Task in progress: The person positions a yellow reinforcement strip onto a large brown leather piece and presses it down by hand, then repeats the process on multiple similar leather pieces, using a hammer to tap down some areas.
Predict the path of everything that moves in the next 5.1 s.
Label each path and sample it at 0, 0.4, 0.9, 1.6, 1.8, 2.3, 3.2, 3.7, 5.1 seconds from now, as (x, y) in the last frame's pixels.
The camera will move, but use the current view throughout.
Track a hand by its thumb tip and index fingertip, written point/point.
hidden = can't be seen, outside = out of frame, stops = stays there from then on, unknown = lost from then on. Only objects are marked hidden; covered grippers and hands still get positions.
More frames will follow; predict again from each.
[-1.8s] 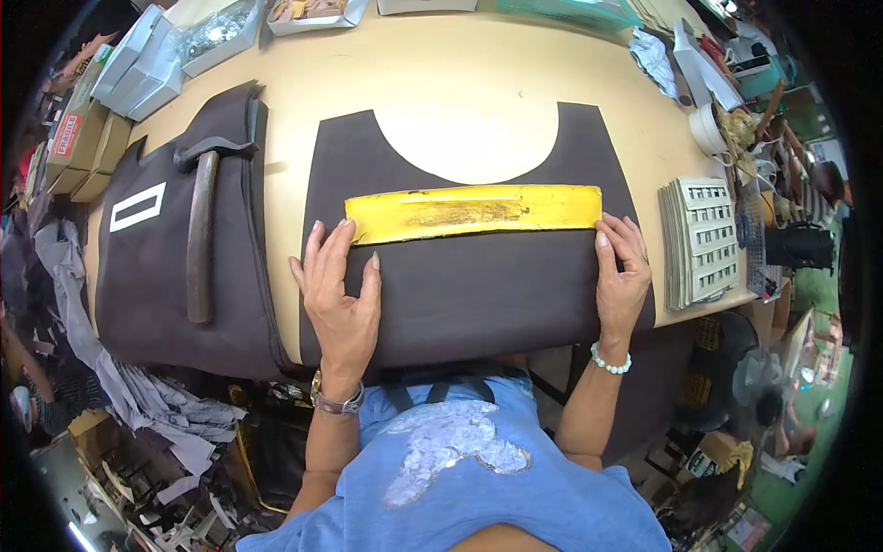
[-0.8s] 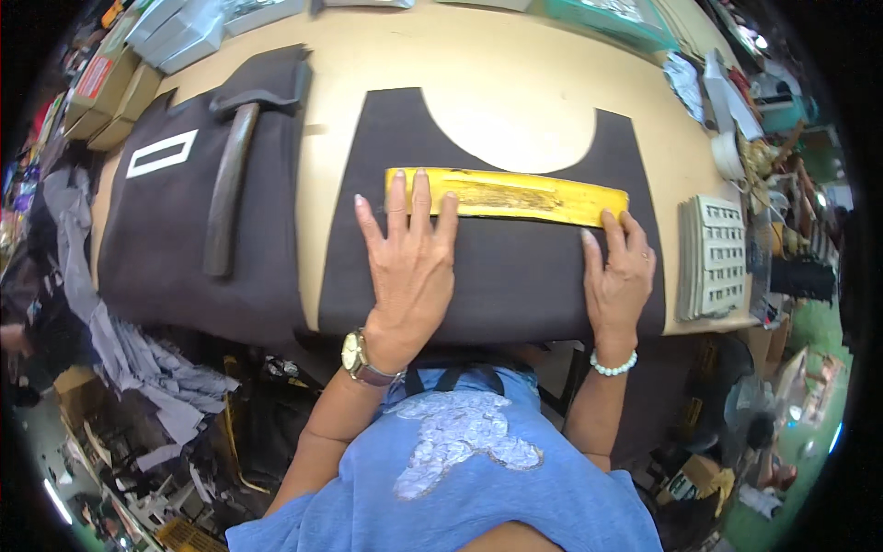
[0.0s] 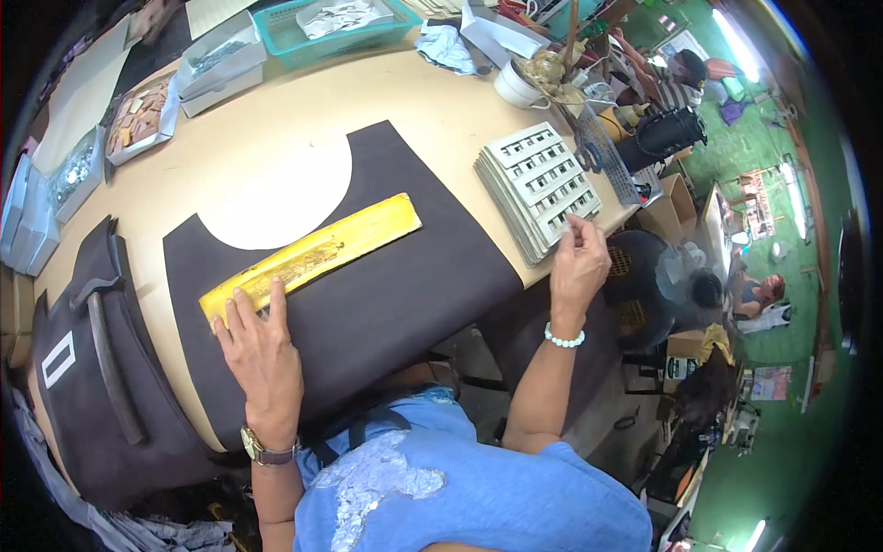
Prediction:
white rectangular frame: hidden hidden (567, 196) (426, 216) (351, 290) (328, 297) (324, 300) (314, 300) (325, 296)
left hand: (263, 327)/(269, 281) (258, 329)/(266, 279) (263, 326)/(269, 279) (241, 283)/(245, 268) (236, 291)/(236, 265) (256, 325)/(232, 260) (256, 330)/(235, 265) (270, 353)/(274, 323) (258, 367)/(272, 324)
right hand: (566, 226)/(571, 218) (538, 218)/(559, 217) (544, 224)/(557, 223) (514, 226)/(532, 191) (417, 253)/(418, 220) (395, 255)/(399, 222) (396, 262)/(401, 235) (356, 287)/(340, 268) (350, 337)/(328, 310)

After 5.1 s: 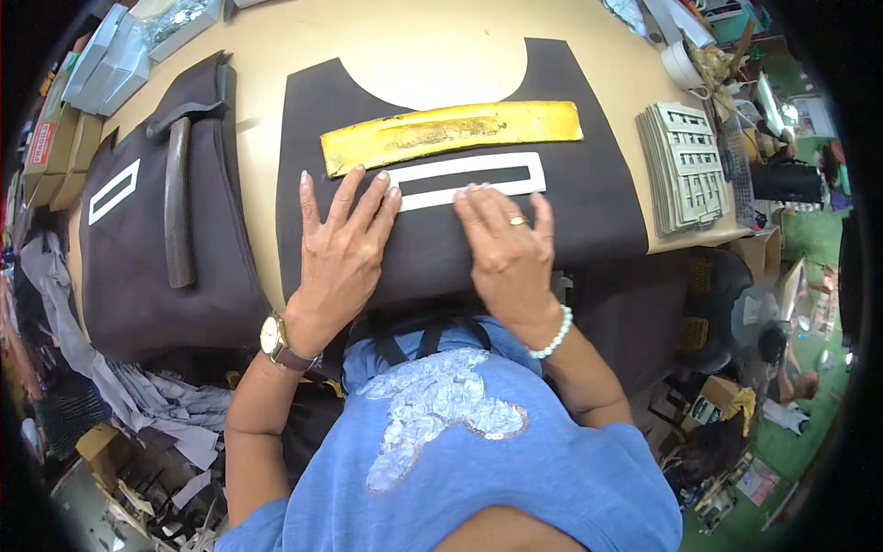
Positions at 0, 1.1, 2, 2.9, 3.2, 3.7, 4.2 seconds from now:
yellow strip: (451, 130) (451, 130) (450, 115) (451, 5) stops
brown leather piece: (458, 228) (458, 228) (458, 228) (415, 256) (128, 481) (98, 436) (138, 280)
white rectangular frame: (465, 179) (465, 179) (465, 179) (399, 211) (88, 456) hidden (109, 206)
left hand: (361, 231)/(394, 190) (353, 211)/(325, 170) (351, 207)/(315, 169) (257, 284)/(227, 246) unknown
right hand: (477, 230)/(463, 194) (473, 83)/(480, 30) (478, 107)/(490, 65) (618, 133)/(627, 119) (165, 427)/(84, 272) (79, 449)/(44, 407) (200, 114)/(207, 77)

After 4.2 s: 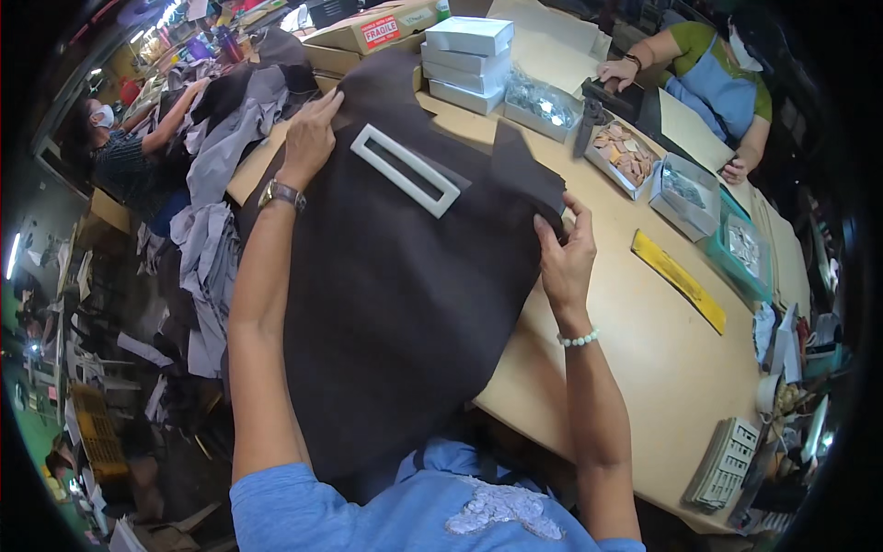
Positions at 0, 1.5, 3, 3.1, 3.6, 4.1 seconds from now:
brown leather piece: (393, 255) (424, 241) (416, 245) (416, 244) stops
hammer: hidden hidden (543, 236) (563, 246) (505, 214) (505, 238)
left hand: (325, 118)/(339, 93) (431, 173)/(413, 145) (444, 175)/(414, 144) unknown
right hand: (538, 218)/(558, 196) (550, 198)/(562, 191) (522, 271)/(545, 228) (551, 263)/(572, 226) (473, 282)/(500, 224) (419, 329)/(457, 280)

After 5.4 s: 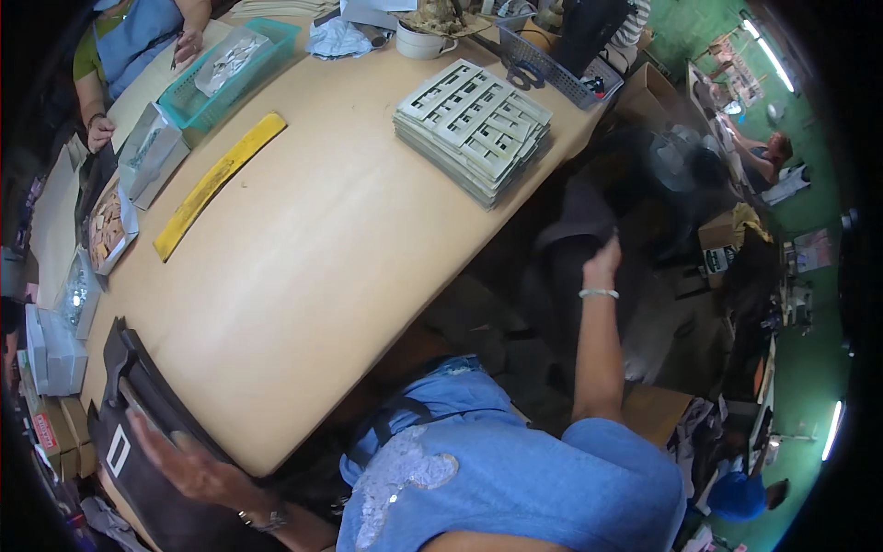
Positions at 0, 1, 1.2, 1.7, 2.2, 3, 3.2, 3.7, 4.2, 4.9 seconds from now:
yellow strip: (215, 181) (215, 181) (215, 181) (215, 181) (215, 181) (215, 181) (208, 183) (292, 310) (288, 315) (288, 317)
brown leather piece: (577, 248) (312, 302) (320, 308) (331, 314) (330, 322) (355, 344) stops
left hand: (176, 434)/(140, 413) (257, 450)/(235, 420) (219, 404)/(172, 394) (238, 433)/(194, 382) (253, 417)/(197, 399) (402, 354)/(342, 312) (393, 348)/(343, 311) (354, 361)/(328, 339) (267, 398)/(232, 388) (264, 408)/(231, 396)
right hand: (612, 225)/(599, 224) (330, 251)/(330, 201) (380, 286)/(383, 227) (359, 242)/(365, 189) (346, 265)/(344, 204) (214, 180)/(212, 164) (203, 180)/(209, 165) (314, 246)/(307, 224) (389, 215)/(389, 193) (393, 210)/(390, 190)

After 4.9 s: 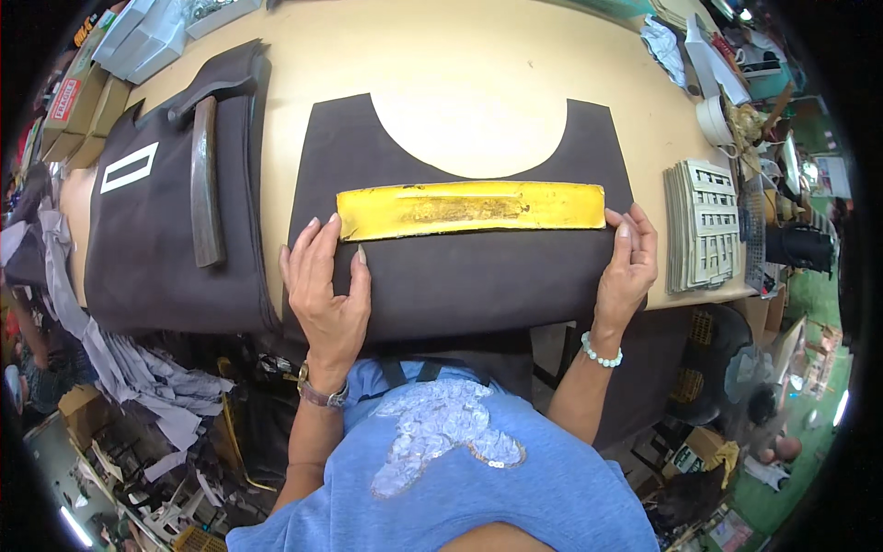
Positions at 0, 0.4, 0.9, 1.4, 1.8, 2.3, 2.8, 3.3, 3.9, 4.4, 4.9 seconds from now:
yellow strip: (472, 207) (469, 208) (478, 205) (470, 205) (467, 206) (464, 208) (462, 208) (500, 204) (501, 204) (499, 205) (487, 202)
white rectangular frame: hidden hidden hidden hidden hidden hidden hidden hidden hidden (720, 215) (714, 156)
left hand: (354, 258)/(336, 218) (354, 256)/(336, 217) (355, 257)/(337, 217) (354, 256)/(337, 217) (354, 256)/(337, 218) (356, 256)/(349, 223) (383, 261)/(390, 217) (401, 251)/(418, 213) (396, 251)/(415, 210) (400, 251)/(418, 209) (400, 236)/(414, 204)
right hand: (625, 225)/(631, 206) (626, 225)/(633, 207) (613, 224)/(629, 208) (603, 226)/(628, 208) (603, 226)/(629, 207) (601, 226)/(619, 207) (594, 238)/(596, 218) (687, 236)/(689, 226) (687, 201)/(710, 219) (709, 224)/(719, 223) (717, 231)/(739, 220)

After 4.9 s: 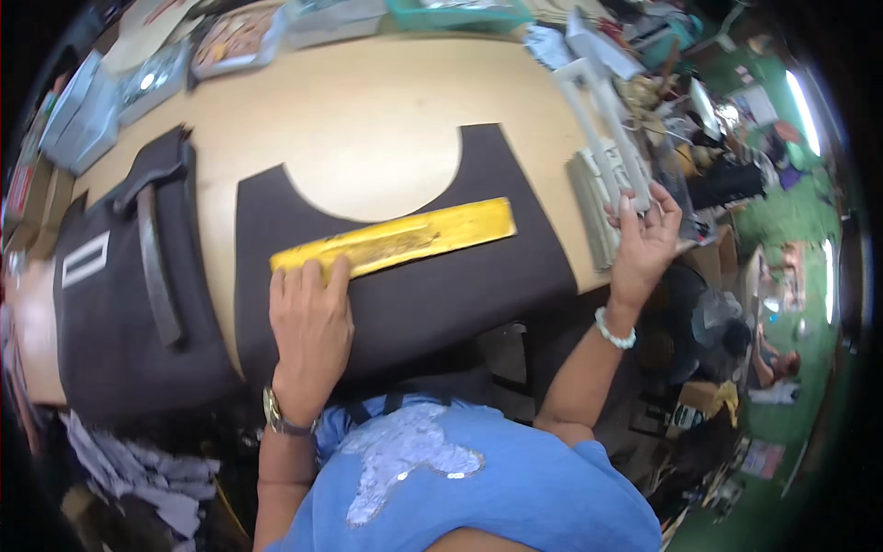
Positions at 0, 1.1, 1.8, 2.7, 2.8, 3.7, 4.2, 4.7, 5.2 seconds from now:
yellow strip: (395, 240) (389, 244) (396, 242) (395, 245) (395, 245) (395, 245) (395, 245) (389, 120) (338, 103)
brown leather piece: (411, 304) (411, 304) (411, 304) (411, 304) (411, 304) (411, 304) (411, 304) (411, 304) (402, 326)
white rectangular frame: (604, 135) (401, 287) (402, 285) (407, 288) (407, 288) (407, 288) (407, 288) (407, 288) (381, 300)
left hand: (332, 288)/(338, 257) (333, 308)/(312, 231) (327, 312)/(311, 239) (329, 337)/(343, 305) (325, 338)/(343, 304) (331, 345)/(337, 302) (323, 339)/(326, 304) (300, 290)/(265, 256) (271, 343)/(236, 299)
right hand: (625, 201)/(645, 184) (479, 268)/(495, 227) (478, 268)/(494, 237) (386, 319)/(370, 275) (413, 308)/(398, 266) (438, 326)/(426, 283) (477, 288)/(475, 254) (429, 146)/(432, 113) (523, 204)/(529, 202)

